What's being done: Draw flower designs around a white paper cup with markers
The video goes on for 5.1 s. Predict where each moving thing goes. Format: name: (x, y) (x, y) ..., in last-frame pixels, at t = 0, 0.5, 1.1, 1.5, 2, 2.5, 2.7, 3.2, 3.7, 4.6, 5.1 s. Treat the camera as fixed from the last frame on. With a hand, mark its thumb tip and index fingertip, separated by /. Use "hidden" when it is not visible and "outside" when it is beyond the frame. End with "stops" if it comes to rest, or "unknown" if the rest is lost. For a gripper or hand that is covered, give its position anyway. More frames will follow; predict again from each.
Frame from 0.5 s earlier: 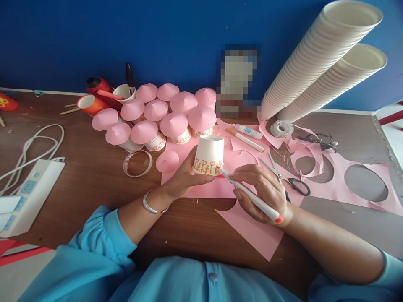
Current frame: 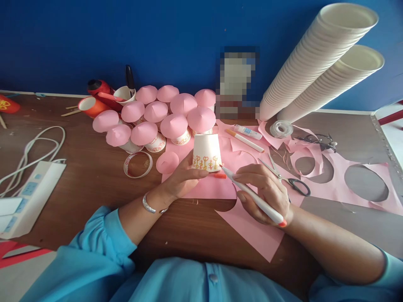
white paper cup with flower drawings: (207, 153) (209, 155) (207, 153) (208, 155) (208, 156) (209, 158) (209, 158) (208, 156) (214, 169) (208, 154) (206, 151)
white marker with red-orange end: (255, 198) (256, 198) (255, 198) (254, 198) (254, 199) (254, 198) (253, 198) (262, 192) (246, 166) (261, 200) (259, 189)
left hand: (210, 173)/(214, 152) (208, 173)/(215, 153) (208, 169)/(215, 158) (210, 171)/(216, 160) (211, 173)/(218, 164) (211, 174)/(220, 164) (211, 174)/(219, 163) (210, 172)/(217, 162) (209, 187)/(225, 175) (215, 172)/(217, 157) (210, 170)/(213, 158)
right hand: (239, 191)/(232, 178) (240, 191)/(233, 179) (241, 191)/(234, 180) (239, 191)/(231, 179) (238, 189)/(229, 179) (239, 189)/(229, 181) (239, 188)/(230, 180) (245, 196)/(234, 180) (220, 191)/(232, 154) (244, 195)/(232, 175) (245, 188)/(234, 175)

